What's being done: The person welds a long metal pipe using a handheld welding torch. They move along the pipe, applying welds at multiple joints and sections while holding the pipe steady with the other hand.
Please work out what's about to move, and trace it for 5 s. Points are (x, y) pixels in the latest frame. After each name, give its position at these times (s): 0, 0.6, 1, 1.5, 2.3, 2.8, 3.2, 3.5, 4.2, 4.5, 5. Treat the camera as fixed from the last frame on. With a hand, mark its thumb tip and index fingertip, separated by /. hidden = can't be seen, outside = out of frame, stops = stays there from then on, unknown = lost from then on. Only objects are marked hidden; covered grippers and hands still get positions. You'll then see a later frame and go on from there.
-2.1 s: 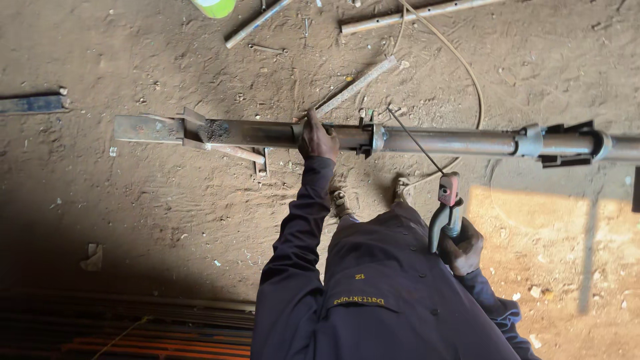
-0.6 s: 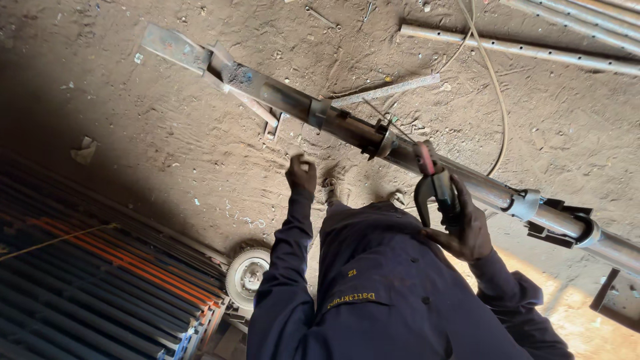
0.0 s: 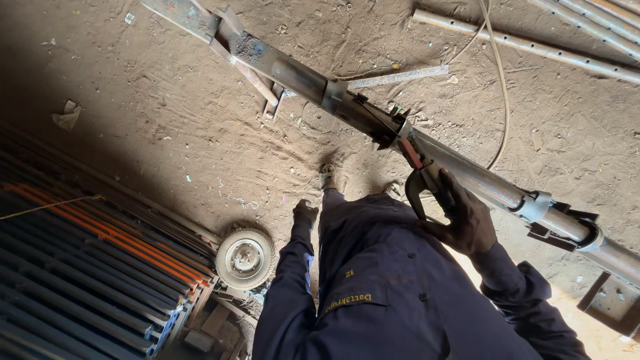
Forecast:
left hand: (318, 195)/(312, 189) (324, 198)/(317, 191) (324, 201)/(317, 194) (327, 200)/(319, 194) (328, 203)/(321, 197) (354, 150)/(366, 140) (400, 129)/(418, 121) (408, 136)/(417, 124) (400, 130)/(416, 127) (401, 128)/(415, 124) (400, 125)/(417, 125)
right hand: (418, 225)/(445, 169) (414, 223)/(438, 166) (418, 222)/(447, 167) (414, 218)/(441, 165) (412, 214)/(439, 163) (411, 214)/(439, 159) (411, 211)/(430, 167) (412, 209)/(430, 157) (407, 207)/(428, 157) (408, 204)/(425, 157) (407, 201)/(425, 152)

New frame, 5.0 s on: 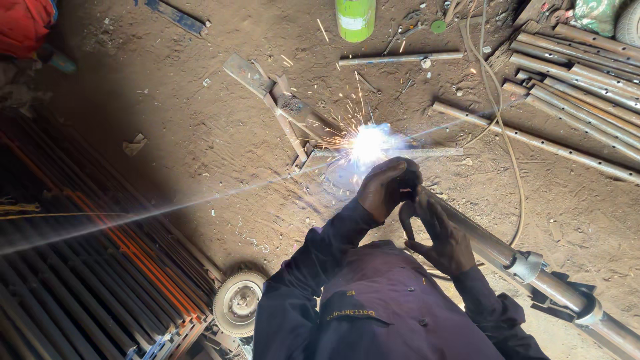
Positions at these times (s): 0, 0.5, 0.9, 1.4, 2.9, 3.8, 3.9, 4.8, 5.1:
welding electrode holder with red tip: (421, 203) (420, 202) (420, 204) (421, 205) (417, 202) (427, 233) (427, 241) (442, 272) (446, 281)
left hand: (399, 165)/(414, 169) (394, 164)/(410, 167) (401, 174)/(412, 170) (407, 174)/(415, 171) (386, 167)/(401, 168) (296, 188)/(304, 191) (290, 191)/(298, 195) (346, 143)/(350, 145) (355, 153)/(352, 154)
right hand: (406, 246)/(424, 200) (405, 245)/(424, 197) (403, 245)/(430, 197) (403, 242)/(426, 194) (410, 241)/(419, 201) (397, 261)/(446, 240) (401, 267)/(447, 251) (426, 296)/(434, 293) (422, 300)/(429, 302)

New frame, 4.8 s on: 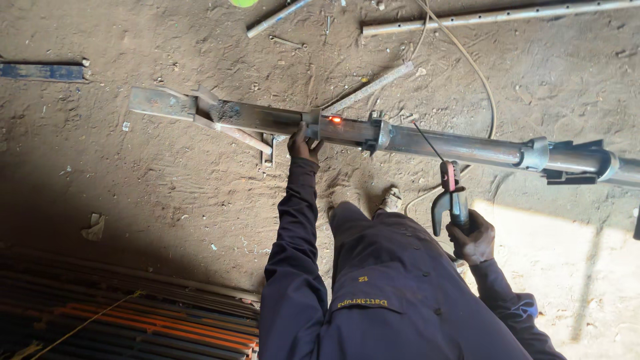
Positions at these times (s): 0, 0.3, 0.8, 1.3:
welding electrode holder with red tip: (453, 196) (460, 202) (432, 247) (462, 286)
left hand: (302, 122)/(306, 121) (316, 126)/(313, 128) (339, 186)/(342, 196) (368, 208)/(360, 204)
right hand: (449, 225)/(454, 219) (447, 231)/(454, 228) (426, 262)/(436, 262) (450, 304)/(464, 300)

